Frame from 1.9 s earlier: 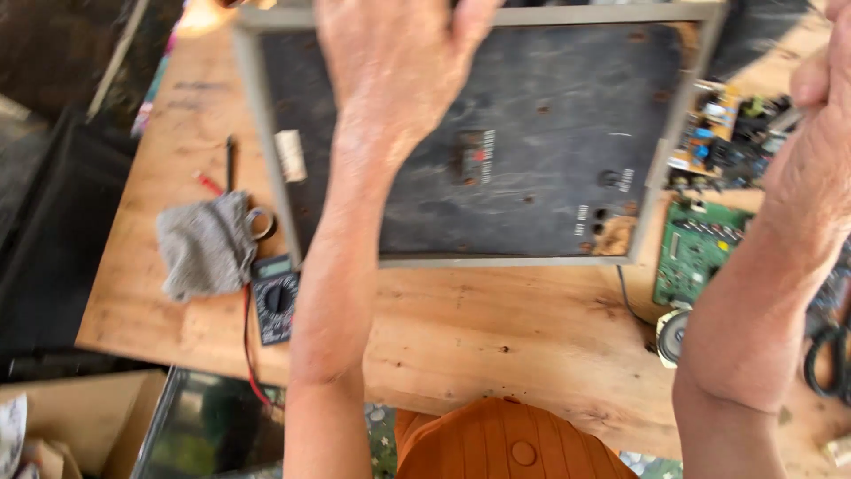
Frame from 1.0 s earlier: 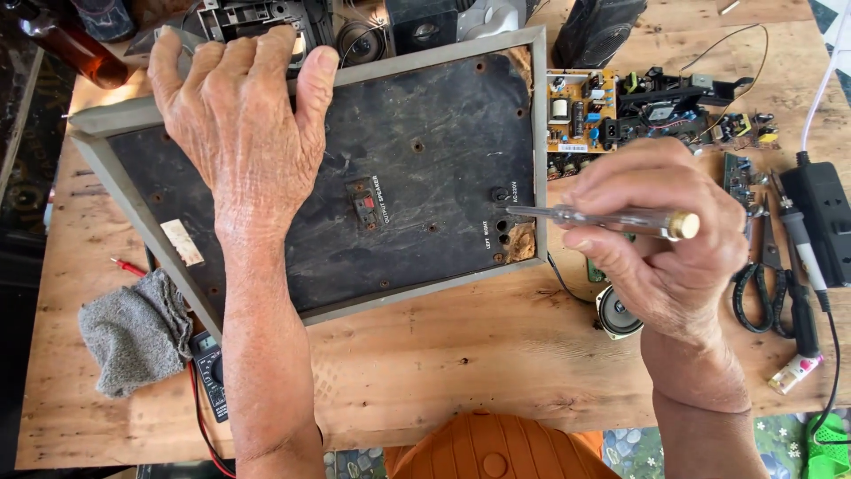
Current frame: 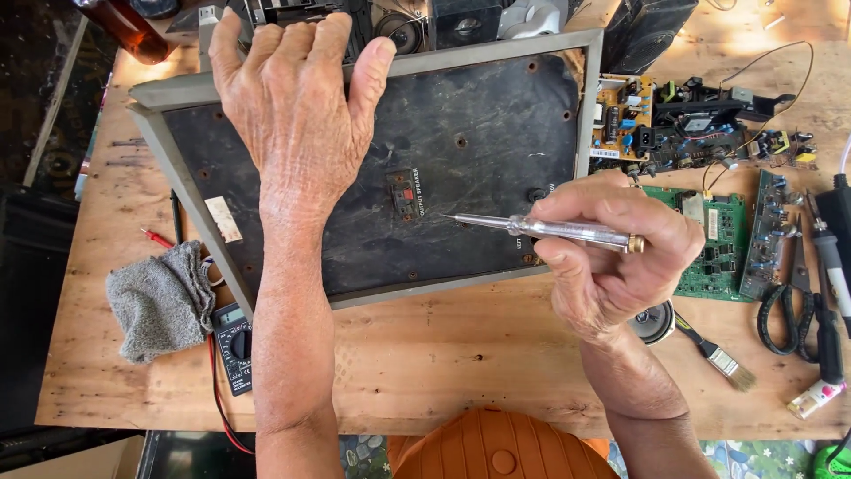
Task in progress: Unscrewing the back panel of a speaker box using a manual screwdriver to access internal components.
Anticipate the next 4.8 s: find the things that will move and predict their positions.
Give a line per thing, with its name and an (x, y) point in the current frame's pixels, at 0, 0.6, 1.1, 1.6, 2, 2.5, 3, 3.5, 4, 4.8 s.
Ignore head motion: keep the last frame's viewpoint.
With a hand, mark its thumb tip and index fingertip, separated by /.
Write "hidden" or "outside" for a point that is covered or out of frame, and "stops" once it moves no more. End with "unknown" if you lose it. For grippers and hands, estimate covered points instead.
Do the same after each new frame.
grey speaker box with black back panel: (386, 180) (374, 167) (373, 166) (373, 159) (372, 161) (386, 165) (385, 167) (381, 173) (388, 174) (389, 172)
clear-handled tester screwdriver: (545, 229) (534, 224) (503, 213) (507, 233) (514, 220) (505, 260) (496, 257) (514, 254) (721, 176) (684, 171)
left hand: (388, 57)/(346, 18) (378, 44)/(347, 26) (366, 51)/(346, 28) (364, 32)/(348, 22) (372, 14)/(347, 38) (384, 25)/(339, 29) (386, 29)/(339, 54) (380, 31)/(341, 30) (389, 43)/(358, 32) (395, 51)/(358, 34)
right hand: (550, 240)/(614, 213) (537, 238)/(570, 212) (523, 257)/(516, 245) (500, 309)/(514, 262) (510, 237)/(544, 222) (535, 268)/(567, 259) (493, 269)/(518, 260) (514, 259)/(540, 249) (787, 217)/(796, 196) (717, 177)/(724, 186)

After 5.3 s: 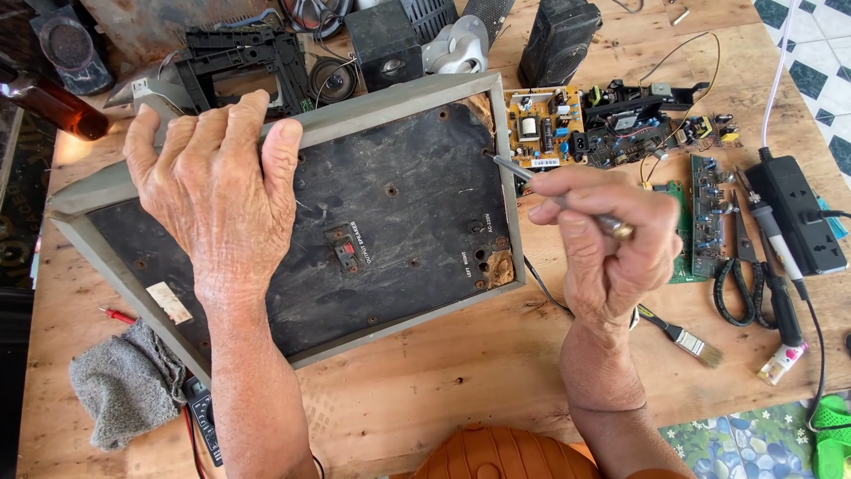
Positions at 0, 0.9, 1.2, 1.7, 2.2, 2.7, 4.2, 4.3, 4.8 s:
clear-handled tester screwdriver: (562, 196) (577, 170) (580, 166) (611, 220) (582, 233) (595, 244) (563, 265) (552, 270) (535, 250)
left hand: (292, 122)/(262, 105) (288, 116)/(261, 105) (288, 115)/(262, 104) (288, 115)/(261, 104) (288, 116)/(263, 99) (286, 111)/(262, 98) stops
right hand: (577, 203)/(589, 204) (612, 180)/(611, 175) (617, 175)/(618, 168) (647, 230)/(651, 218) (591, 233)/(598, 238) (592, 231)/(643, 230) (549, 253)/(585, 260) (538, 260)/(568, 265) (537, 255)/(536, 247)

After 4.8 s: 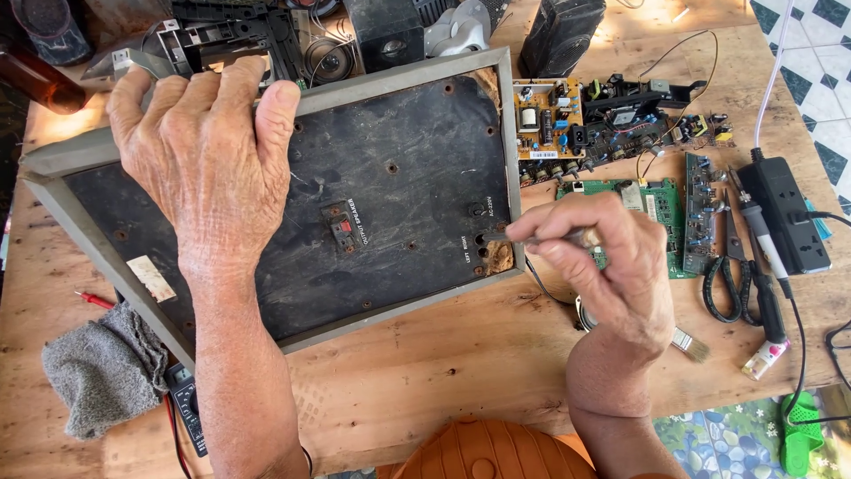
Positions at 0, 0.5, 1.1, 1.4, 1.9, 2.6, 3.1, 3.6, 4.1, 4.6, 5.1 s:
clear-handled tester screwdriver: (545, 238) (553, 229) (605, 242) (599, 238) (601, 227) (576, 241) (543, 238) (508, 235) (519, 242) (495, 244) (539, 273)
left hand: (286, 76)/(262, 70) (290, 81)/(260, 78) (289, 76)/(261, 80) (286, 70)/(261, 84) (290, 72)/(261, 78) (290, 66)/(260, 77) (283, 56)/(262, 72) (293, 71)/(266, 84) (277, 63)/(262, 84) (285, 82)/(254, 98) (288, 81)/(257, 96)
right hand: (547, 243)/(545, 235) (575, 226)/(575, 227) (641, 248)/(638, 238) (634, 240)/(635, 234) (634, 211)/(645, 214) (556, 248)/(543, 238) (543, 235)/(549, 273) (550, 211)/(541, 225) (574, 282)/(541, 280) (553, 222)/(518, 251) (599, 321)/(557, 339)

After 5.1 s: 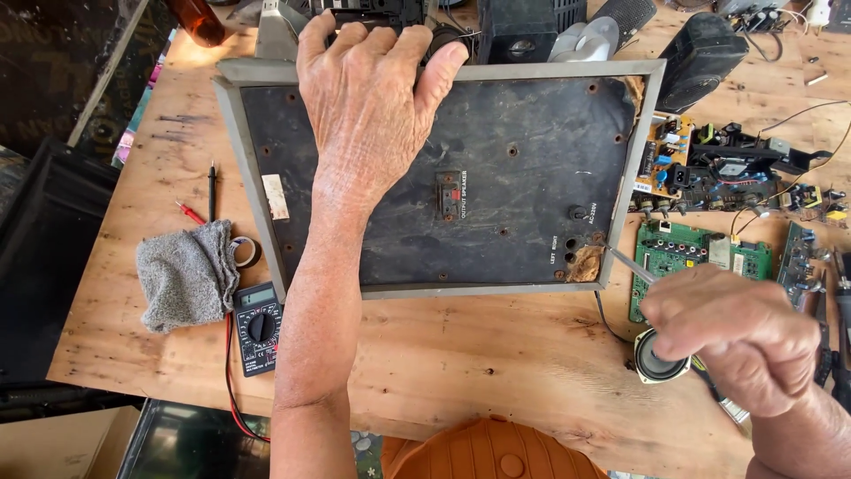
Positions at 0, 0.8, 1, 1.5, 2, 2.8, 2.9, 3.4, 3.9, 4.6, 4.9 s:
grey speaker box with black back panel: (437, 178) (438, 177) (434, 180) (428, 178) (427, 172) stops
clear-handled tester screwdriver: (658, 282) (673, 281) (671, 273) (633, 259) (668, 245) (662, 246) (650, 245) (660, 247) (665, 242) (652, 265) (649, 282)
left hand: (460, 49)/(417, 59) (461, 55)/(428, 42) (457, 60)/(425, 40) (458, 45)/(417, 60) (457, 33)/(413, 68) (448, 27)/(420, 60) (448, 27)/(418, 57) (450, 25)/(405, 62) (444, 36)/(411, 69) (449, 42)/(414, 68) (456, 46)/(411, 63)
right hand: (719, 343)/(661, 351) (691, 302)/(691, 272) (679, 292)/(700, 281) (676, 259)/(700, 310) (668, 247)/(736, 273) (673, 244)/(721, 264) (685, 240)/(716, 265) (737, 231)/(741, 271) (683, 249)/(723, 260) (704, 260)/(738, 277) (631, 306)/(709, 324)

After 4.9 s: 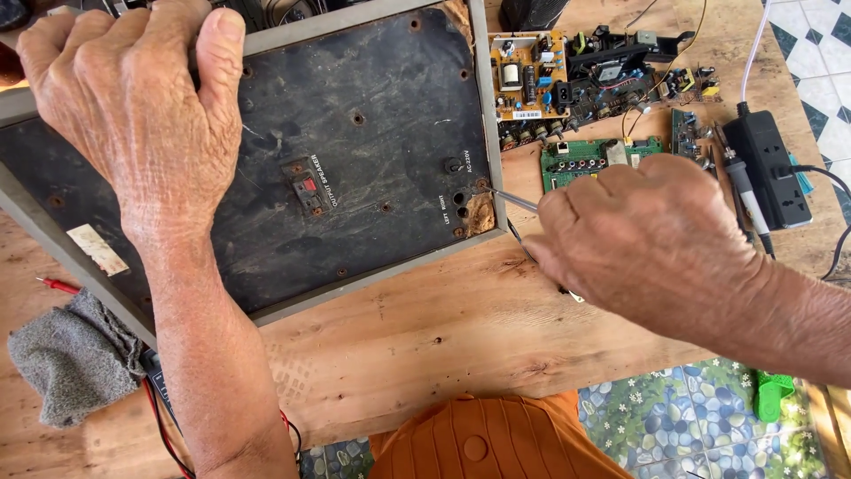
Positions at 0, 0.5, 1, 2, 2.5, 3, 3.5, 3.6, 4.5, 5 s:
grey speaker box with black back panel: (265, 166) (261, 164) (255, 162) (261, 170) (262, 171) (266, 178) (266, 179) (268, 179) (267, 179) (274, 183)
clear-handled tester screwdriver: (540, 209) (540, 191) (542, 196) (539, 196) (555, 182) (554, 187) (552, 193) (549, 192) (561, 198) (528, 210)
left hand: (228, 4)/(200, 39) (225, 1)/(197, 43) outside/(204, 37) (230, 15)/(198, 45) (231, 20)/(201, 40) (238, 31)/(204, 45) (237, 26)/(205, 45) (236, 24)/(205, 46) (238, 32)/(206, 45) (250, 42)/(212, 37)
right hand: (530, 237)/(600, 233) (585, 188)/(591, 200) (589, 191)/(580, 202) (596, 188)/(610, 195) (573, 176)/(600, 188) (507, 202)/(525, 183) (636, 198)/(606, 214) (617, 191)/(599, 199) (596, 211)/(613, 204) (595, 212)/(578, 213)

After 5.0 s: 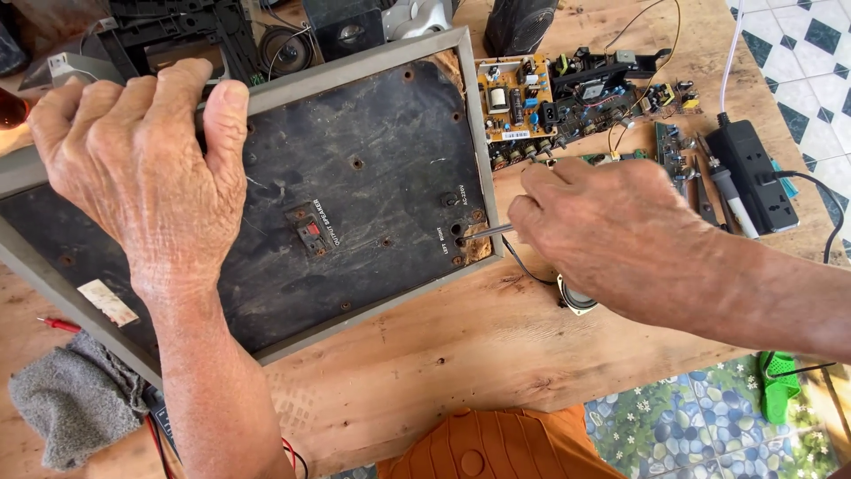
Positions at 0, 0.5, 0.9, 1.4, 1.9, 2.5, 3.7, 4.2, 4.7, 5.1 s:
clear-handled tester screwdriver: (516, 226) (541, 212) (544, 214) (502, 220) (506, 222) (517, 227) (547, 217) (540, 212) (511, 218) (546, 213)
left hand: (243, 85)/(207, 80) (236, 83)/(205, 78) (233, 82)/(204, 78) (238, 91)/(208, 81) (238, 86)/(211, 79) (230, 76)/(211, 88) (231, 84)/(214, 80) (234, 82)/(210, 74) (229, 69)/(210, 75) (226, 70)/(211, 75)
right hand: (580, 226)/(564, 228) (621, 199)/(594, 219) (597, 219)/(596, 227) (558, 199)/(586, 244) (558, 240)/(574, 252) (526, 241)/(548, 211) (611, 224)/(590, 229) (570, 225)/(594, 219) (526, 213)/(559, 228) (604, 198)/(596, 210)

